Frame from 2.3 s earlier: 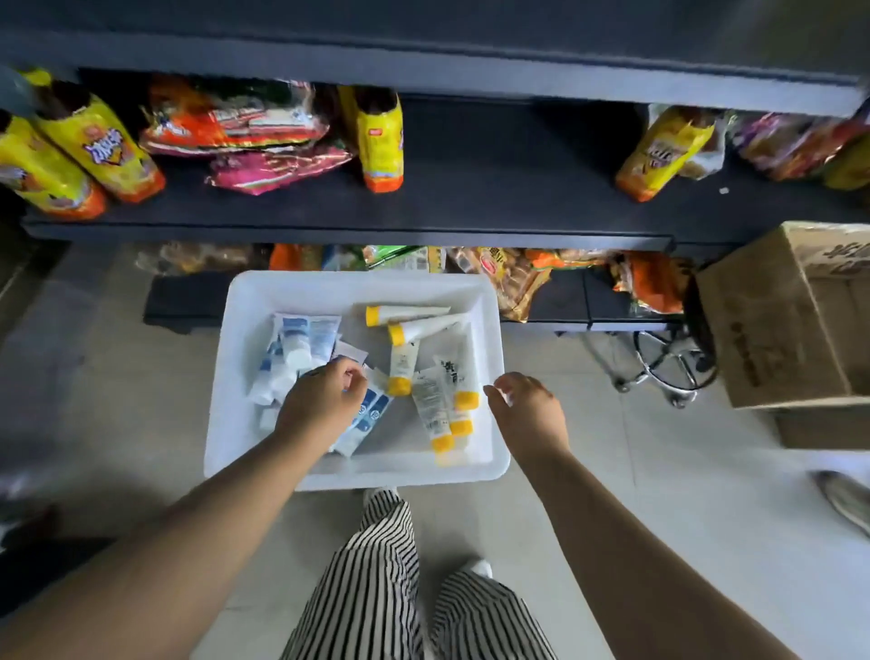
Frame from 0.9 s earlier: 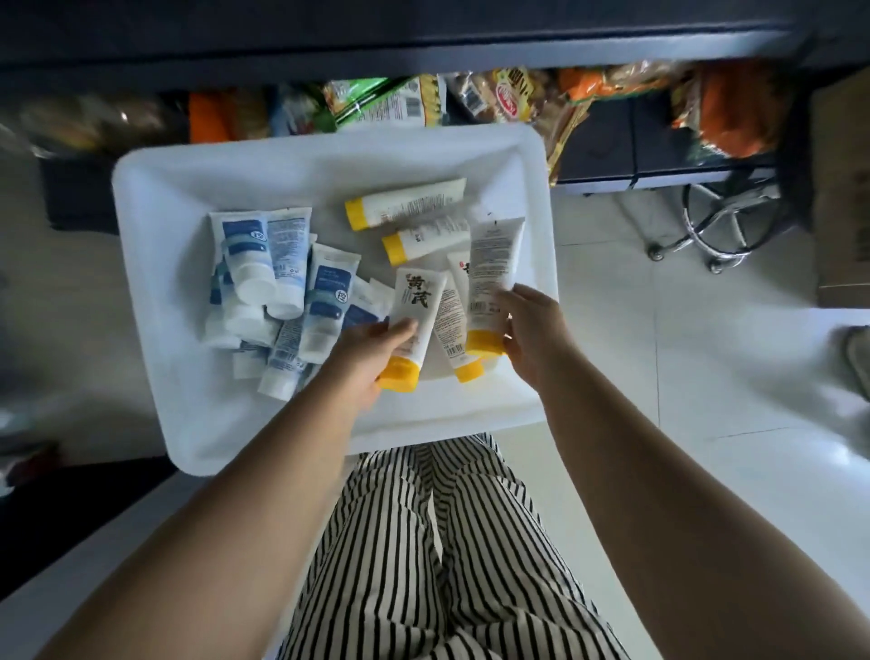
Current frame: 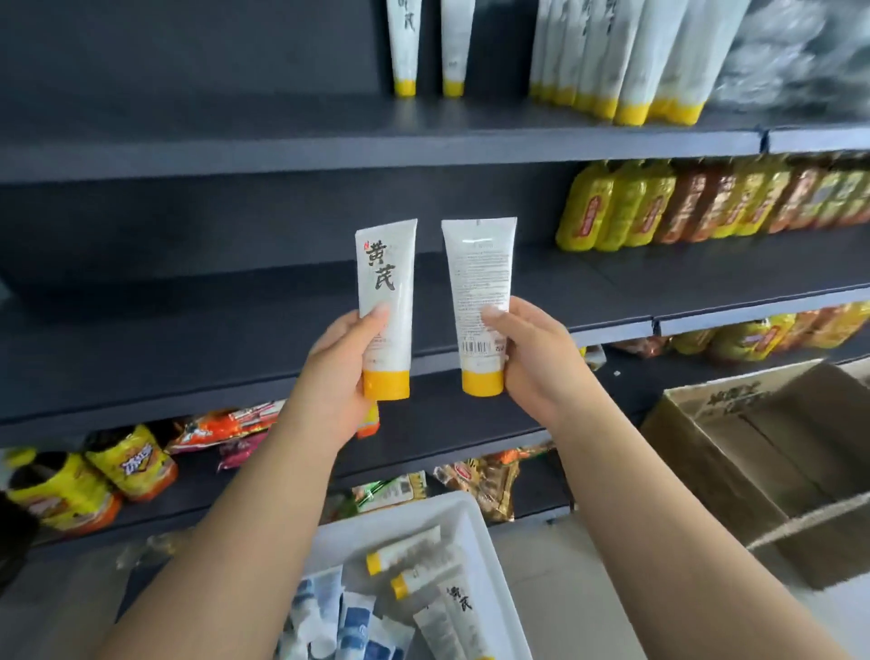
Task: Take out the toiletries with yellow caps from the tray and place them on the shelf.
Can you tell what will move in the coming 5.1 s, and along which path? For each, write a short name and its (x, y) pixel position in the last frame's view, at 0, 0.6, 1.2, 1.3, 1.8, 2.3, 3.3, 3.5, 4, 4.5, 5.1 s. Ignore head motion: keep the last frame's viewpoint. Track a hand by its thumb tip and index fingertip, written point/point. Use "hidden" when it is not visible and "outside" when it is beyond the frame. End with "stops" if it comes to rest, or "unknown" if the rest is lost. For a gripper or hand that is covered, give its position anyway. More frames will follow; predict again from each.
white tube with yellow cap: (386, 308) (531, 92) outside (488, 0) (423, 34) (411, 37) stops
white tube with yellow cap: (480, 305) (624, 82) outside outside (474, 42) (470, 42) stops
left hand: (384, 309)/(392, 303) (527, 89)/(528, 75) (518, 7)/outside (488, 9)/outside (426, 38)/(413, 25) (415, 44)/(402, 35) (478, 67)/(457, 61) (591, 88)/(559, 95) (660, 294)/(607, 302) (497, 576)/(470, 574) (405, 620)/(399, 631)
right hand: (480, 309)/(462, 290) (628, 85)/(620, 59) outside (572, 3)/outside (477, 42)/(469, 32) (475, 38)/(466, 29) (575, 83)/(567, 70) (672, 116)/(649, 109) (756, 279)/(718, 277) (621, 532)/(615, 520) (487, 581)/(487, 577)

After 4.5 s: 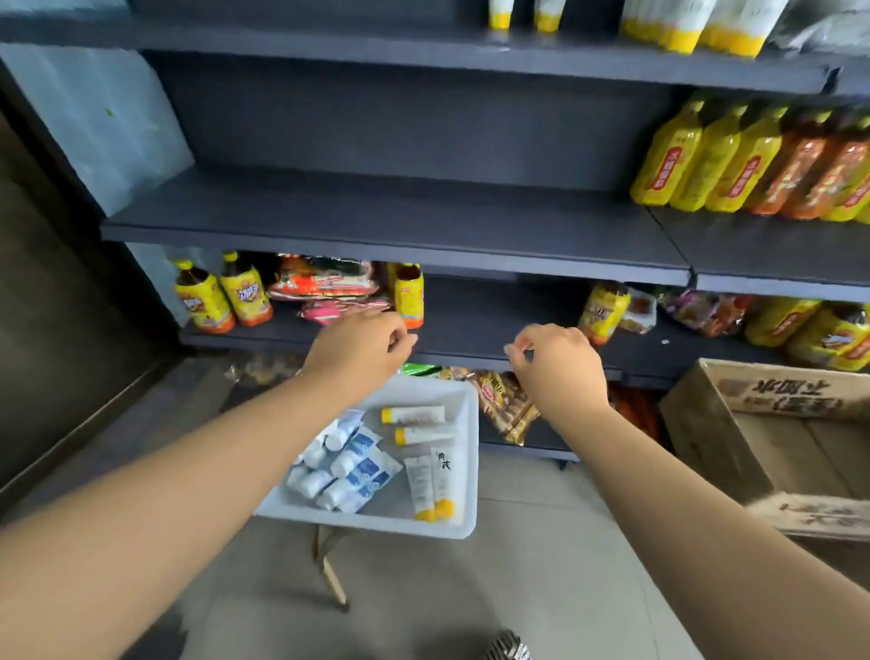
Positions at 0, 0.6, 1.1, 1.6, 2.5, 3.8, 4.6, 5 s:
white tube with yellow cap: (420, 487) (420, 487) (420, 487) (404, 478) (406, 328) (591, 9) outside outside
white tube with yellow cap: (443, 480) (443, 480) (443, 480) (423, 475) (449, 333) outside outside outside
left hand: (412, 325)/(401, 330) (383, 425)/(379, 435) (416, 476)/(416, 487) (407, 481)/(407, 489) (409, 331)/(416, 331) outside outside outside
right hand: (514, 339)/(521, 343) (452, 427)/(456, 430) (439, 454)/(445, 472) (427, 470)/(423, 480) (458, 340)/(452, 333) (715, 6)/outside outside outside

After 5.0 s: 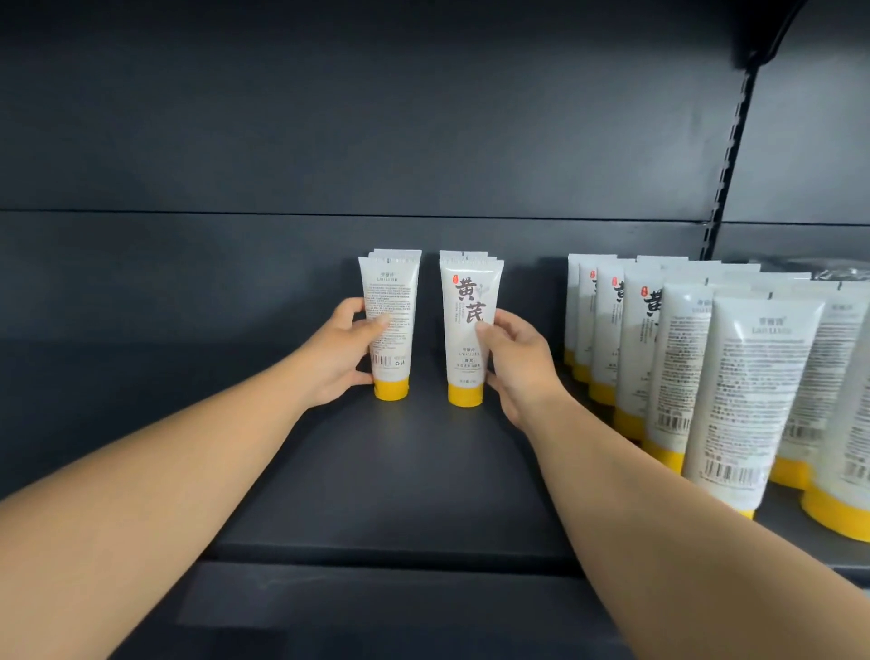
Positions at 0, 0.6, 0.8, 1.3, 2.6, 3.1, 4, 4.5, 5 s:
left hand: (388, 315)/(386, 304) (388, 314)/(386, 300) (386, 315)/(384, 300) (346, 424)/(341, 389) unknown
right hand: (479, 325)/(464, 309) (477, 321)/(471, 307) (476, 323)/(481, 315) (519, 450)/(529, 411) unknown

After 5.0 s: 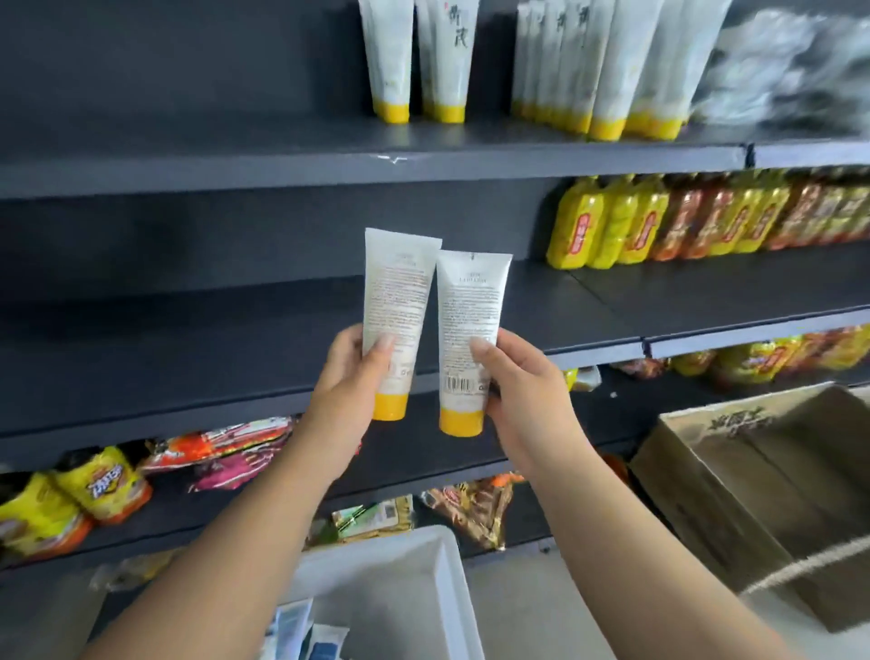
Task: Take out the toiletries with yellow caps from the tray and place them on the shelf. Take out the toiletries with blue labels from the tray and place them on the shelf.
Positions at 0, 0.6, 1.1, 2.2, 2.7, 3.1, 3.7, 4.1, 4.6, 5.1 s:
white tube with yellow cap: (396, 321) (616, 190) (501, 56) (401, 58) (395, 59) (404, 64) stops
white tube with yellow cap: (468, 342) (761, 201) (661, 78) (467, 63) (470, 64) stops
white tube with blue label: (324, 645) (324, 645) (324, 645) (324, 645) (324, 645) (324, 645) (324, 645) (324, 645) (324, 645) outside
left hand: (390, 332)/(393, 322) (612, 188)/(603, 179) (504, 77)/(507, 51) (405, 62)/(413, 54) (400, 68)/(409, 60) (381, 37)/(376, 47) (573, 366)/(514, 357) outside outside (230, 644)/(229, 657)
right hand: (468, 340)/(451, 321) (774, 194)/(769, 161) (669, 71)/(670, 45) (473, 51)/(466, 40) (476, 53)/(469, 47) (521, 69)/(514, 67) (718, 391)/(676, 324) (495, 615)/(482, 563) (338, 645)/(348, 642) outside

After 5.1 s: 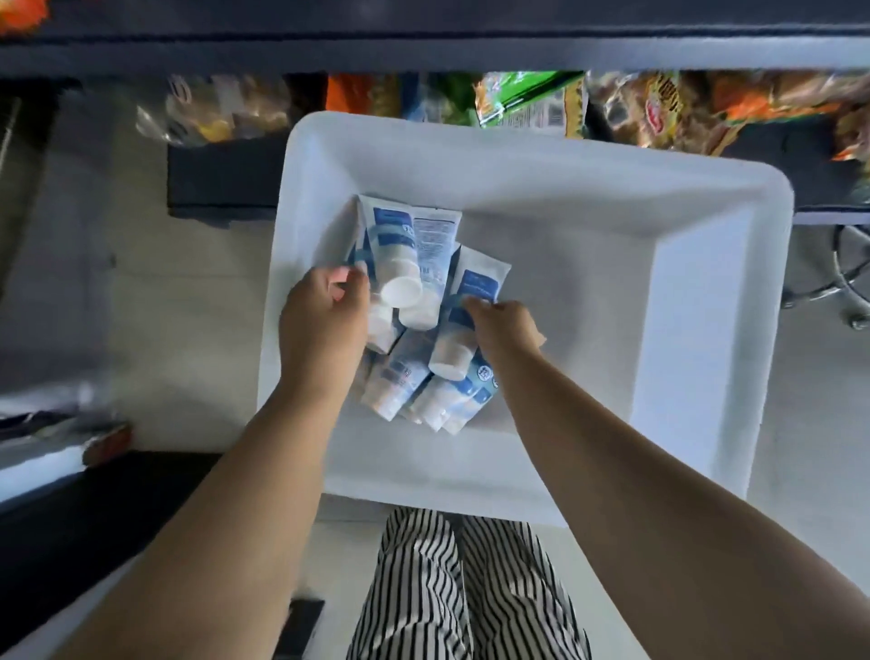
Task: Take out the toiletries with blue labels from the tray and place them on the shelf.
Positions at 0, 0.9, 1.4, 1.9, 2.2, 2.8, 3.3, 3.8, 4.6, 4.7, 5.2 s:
white tube with blue label: (394, 250) (395, 232) hidden hidden hidden hidden hidden hidden hidden hidden hidden
white tube with blue label: (469, 312) (541, 274) hidden hidden hidden hidden hidden hidden hidden hidden hidden
left hand: (350, 252)/(348, 268) (406, 235)/(429, 237) unknown
right hand: (462, 297)/(465, 318) (528, 263)/(525, 257) unknown

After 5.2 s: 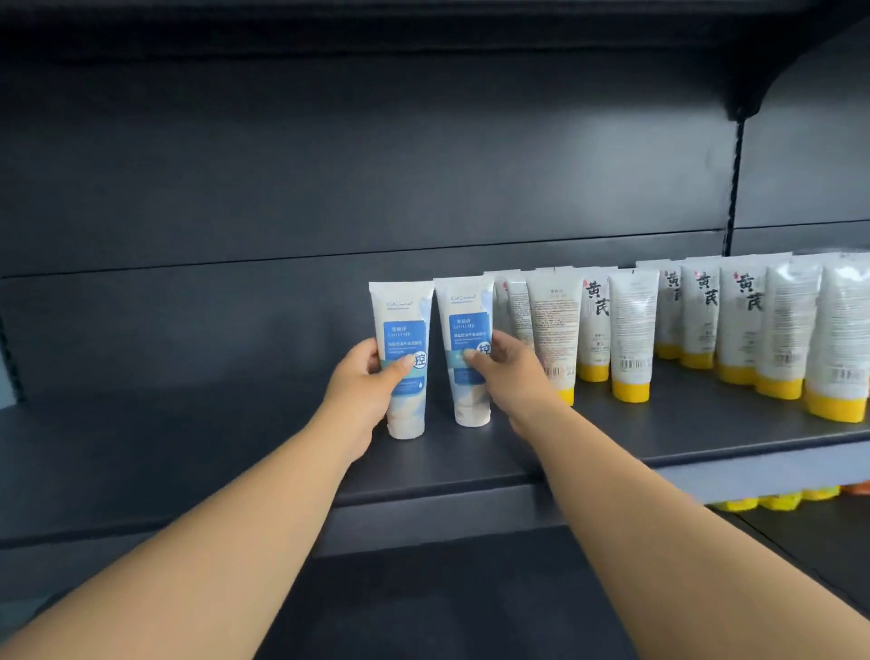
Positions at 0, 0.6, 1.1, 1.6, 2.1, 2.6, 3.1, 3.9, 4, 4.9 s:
white tube with blue label: (404, 358) (401, 328) (401, 322) (401, 321) (402, 322) (402, 322) (402, 322) hidden hidden hidden
white tube with blue label: (468, 350) (445, 324) (454, 317) (454, 316) (456, 317) (456, 317) (456, 317) hidden hidden hidden
left hand: (411, 352)/(409, 341) (406, 326)/(406, 320) (404, 325)/(405, 316) (394, 326)/(368, 332) (382, 358)/(378, 366) (386, 436)/(355, 467) unknown
right hand: (464, 347)/(457, 335) (441, 324)/(439, 316) (453, 320)/(457, 313) (453, 320)/(459, 325) (438, 361)/(454, 353) (469, 438)/(478, 433) unknown

